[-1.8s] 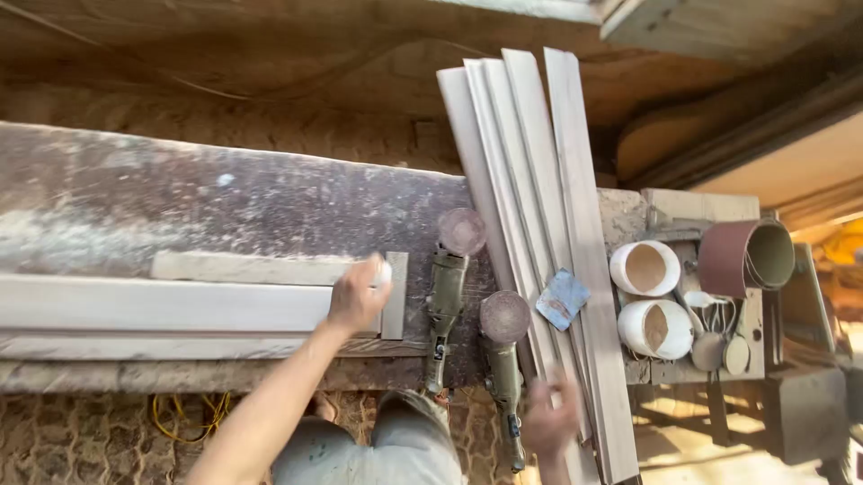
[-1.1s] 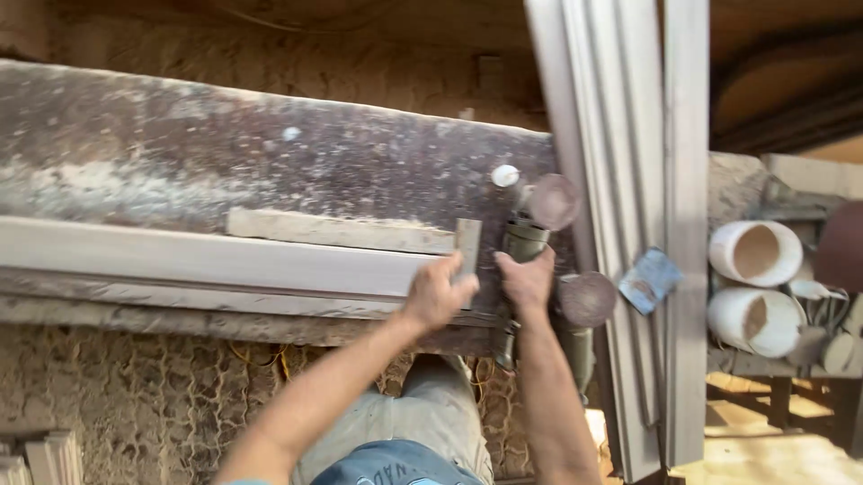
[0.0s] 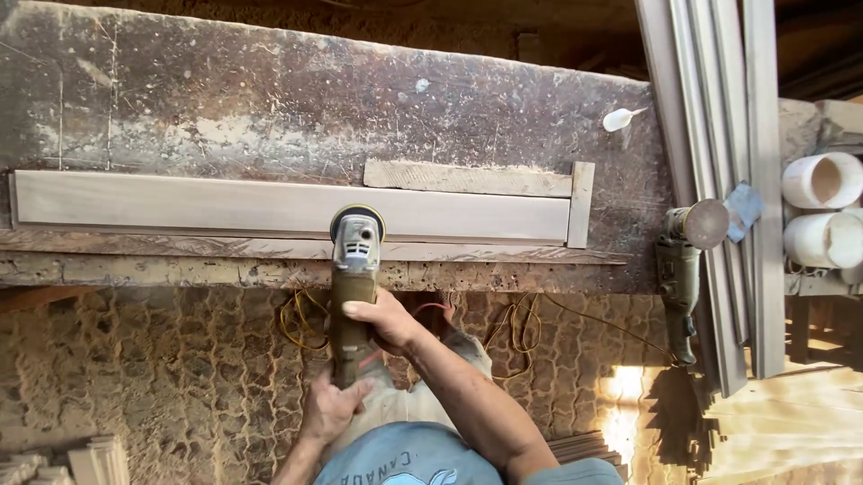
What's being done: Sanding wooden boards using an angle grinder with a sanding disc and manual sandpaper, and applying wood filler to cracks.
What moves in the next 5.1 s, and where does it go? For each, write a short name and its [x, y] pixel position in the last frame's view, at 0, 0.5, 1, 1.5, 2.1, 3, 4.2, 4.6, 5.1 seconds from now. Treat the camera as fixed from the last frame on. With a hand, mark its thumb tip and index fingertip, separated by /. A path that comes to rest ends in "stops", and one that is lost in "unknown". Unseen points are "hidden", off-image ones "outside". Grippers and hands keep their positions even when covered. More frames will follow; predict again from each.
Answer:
angle grinder with yellow-rimmed disc: [353, 286] [509, 265] [422, 260] [504, 261] outside [284, 260] outside [343, 274] [467, 275]
left hand: [373, 382]/[365, 373] [488, 326]/[482, 328] [418, 326]/[425, 339] [481, 309]/[461, 314] [11, 322]/[58, 339] [275, 327]/[284, 340] [35, 348]/[78, 362] [325, 337]/[332, 338] [441, 322]/[429, 336]
right hand: [348, 308]/[339, 296] [501, 270]/[493, 264] [412, 277]/[415, 259] [502, 263]/[487, 257] outside [272, 271]/[286, 261] outside [336, 288]/[335, 279] [474, 277]/[457, 271]

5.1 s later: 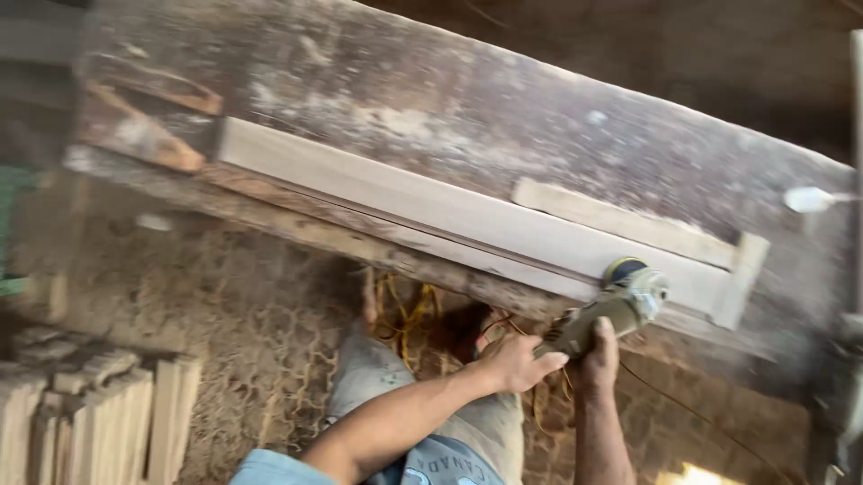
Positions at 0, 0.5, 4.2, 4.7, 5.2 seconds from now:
angle grinder with yellow-rimmed disc: [603, 319] [209, 213] [785, 336] [814, 360] [814, 360]
left hand: [564, 360]/[538, 369] [209, 279]/[234, 301] unknown
right hand: [602, 323]/[580, 311] [173, 230]/[194, 220] [779, 360]/[830, 357] outside outside

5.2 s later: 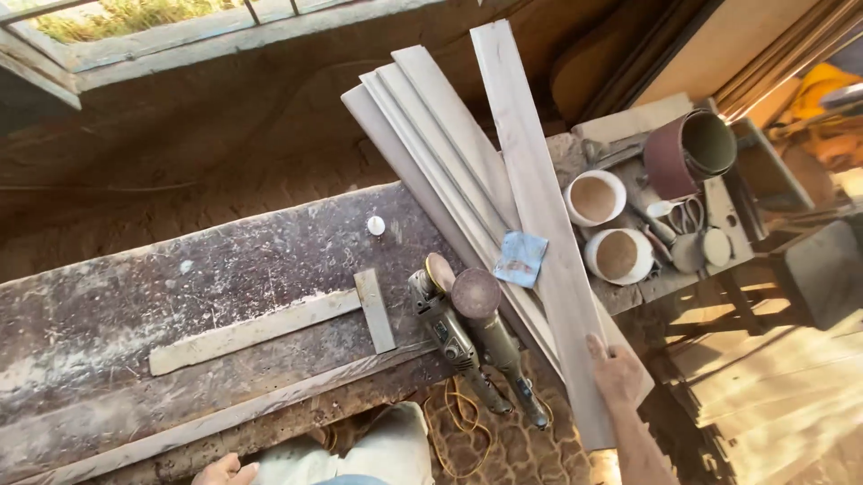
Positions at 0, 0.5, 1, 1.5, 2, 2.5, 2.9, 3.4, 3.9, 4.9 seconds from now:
small white glue bottle: [376, 225] [376, 225] [376, 225] [376, 225] [376, 225] [376, 225] [376, 225] [388, 214] [383, 302] [361, 356]
pale wooden board with small cracks: [543, 229] [385, 230] [187, 300] [158, 405] [179, 400] [201, 394] stops
white plastic tub of wood powder: [595, 198] [595, 198] [595, 198] [595, 198] [595, 198] [595, 198] [595, 198] [595, 198] [587, 177] [400, 201]
left hand: [257, 463]/[235, 476] [180, 299]/[247, 260] [56, 380]/[40, 378] [168, 416]/[132, 406] outside [126, 475]/[122, 476] [302, 414]/[296, 407] [402, 217]/[386, 209] [386, 306]/[382, 298] [369, 359]/[356, 356]
right hand: [589, 339]/[606, 354] [451, 421]/[460, 425] outside/[153, 484] [270, 451]/[288, 436] [232, 402]/[232, 355] [259, 451]/[262, 422] [457, 359]/[467, 347] [536, 232]/[545, 220] [594, 204]/[593, 203] [404, 215]/[403, 219]

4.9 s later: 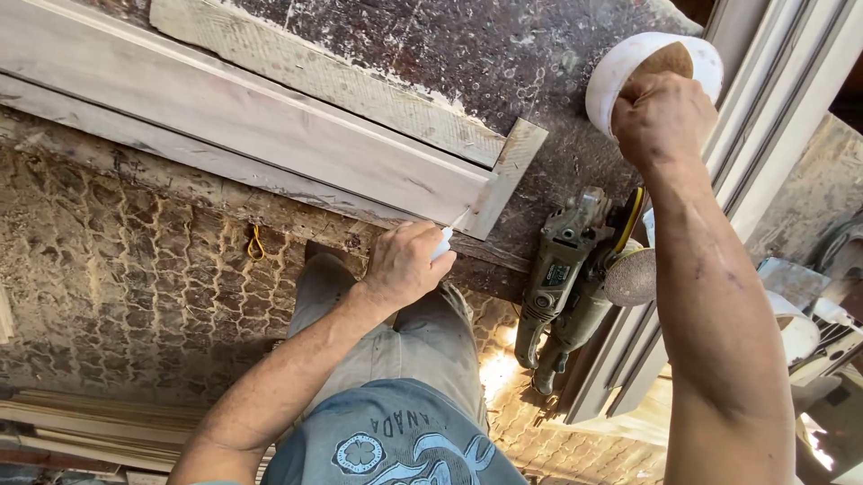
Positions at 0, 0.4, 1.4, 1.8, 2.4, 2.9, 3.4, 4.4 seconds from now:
small white glue bottle: [441, 242] [446, 242] [383, 225] [373, 242] [387, 250] [283, 185] [256, 103] [318, 172]
blue sandpaper piece: [650, 226] [650, 226] [650, 226] [650, 226] [709, 237] [445, 222] [411, 204] [338, 209]
left hand: [450, 258]/[438, 242] [455, 255]/[439, 248] [399, 231]/[383, 237] [386, 253]/[375, 226] [401, 263]/[392, 233] [292, 203]/[294, 176] [269, 114]/[262, 99] [324, 190]/[321, 163]
right hand: [629, 102]/[618, 104] [653, 96]/[650, 114] [463, 222]/[470, 222] [528, 283]/[539, 272] [706, 234]/[719, 235] [462, 257]/[464, 228] [428, 217]/[448, 202] [344, 231]/[332, 188]

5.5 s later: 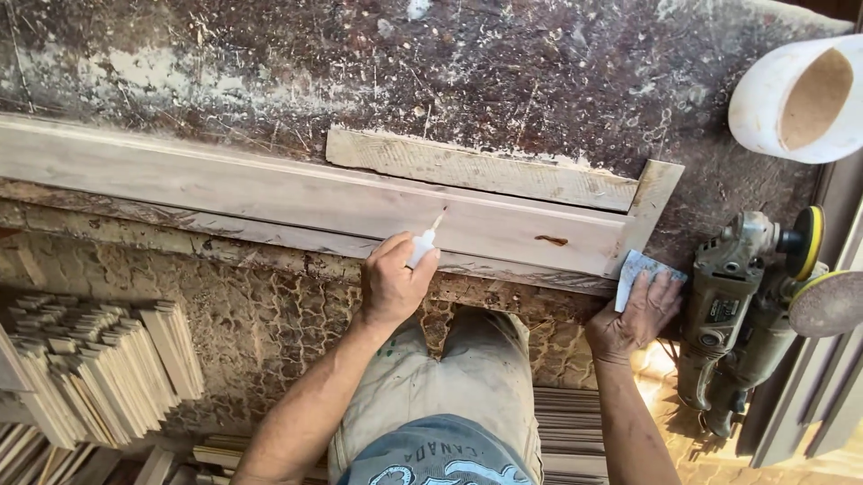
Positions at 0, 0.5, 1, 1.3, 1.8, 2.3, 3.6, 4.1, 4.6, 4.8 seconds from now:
small white glue bottle: [422, 247] [424, 236] [384, 234] [368, 242] [192, 231] [165, 228] [238, 254] [362, 282] [321, 297] [274, 308]
blue sandpaper piece: [645, 280] [646, 277] [648, 275] [641, 273] [428, 238] [429, 230] [391, 238] stops
left hand: [435, 251]/[424, 253] [434, 242]/[426, 247] [395, 237]/[384, 254] [379, 247]/[374, 252] [201, 230]/[199, 233] [172, 229]/[169, 234] [249, 261]/[241, 242] [370, 292]/[364, 269] [324, 308]/[324, 283] [277, 318]/[278, 294]
right hand: [626, 292]/[644, 270] [627, 293]/[645, 269] [632, 293]/[650, 269] [635, 293]/[649, 271] [417, 254]/[419, 232] [414, 247]/[433, 221] [803, 128]/[802, 121] [771, 134]/[790, 141] [536, 244]/[545, 235] [382, 279]/[411, 238]

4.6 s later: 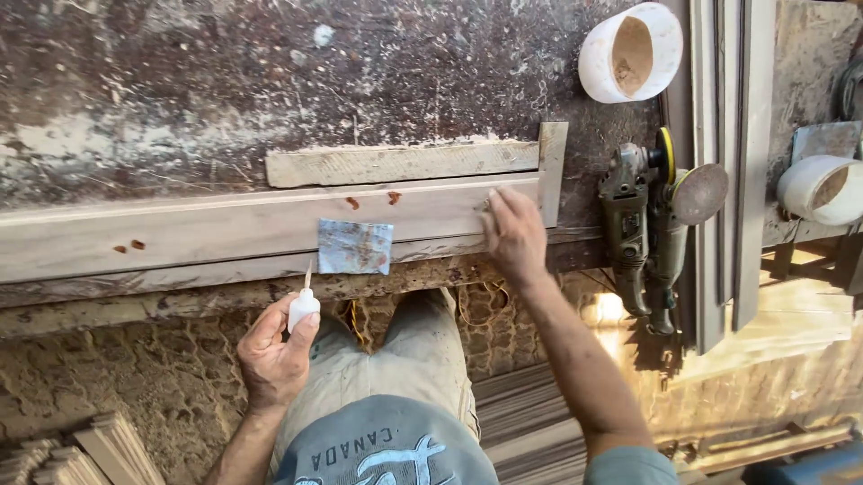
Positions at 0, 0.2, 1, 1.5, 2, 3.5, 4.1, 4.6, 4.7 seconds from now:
small white glue bottle: [303, 309] [260, 331] [306, 334] [296, 330] [324, 324] [381, 242] [450, 239] [462, 238] [462, 238]
blue sandpaper piece: [355, 247] [348, 245] [516, 207] [466, 211] [432, 219] [543, 200] stops
left hand: [310, 317]/[303, 296] [266, 339]/[261, 318] [313, 343]/[310, 323] [299, 344]/[292, 326] [329, 331]/[320, 308] [393, 242]/[382, 263] [458, 242]/[447, 250] [473, 243]/[462, 253] [472, 242]/[460, 250]
right hand: [480, 212]/[485, 203] [352, 288]/[369, 243] [494, 214]/[514, 192] [481, 228]/[441, 197] [447, 239]/[428, 203] [527, 215]/[539, 189] [531, 213]/[539, 190] [531, 217]/[540, 192] [536, 223]/[537, 193]

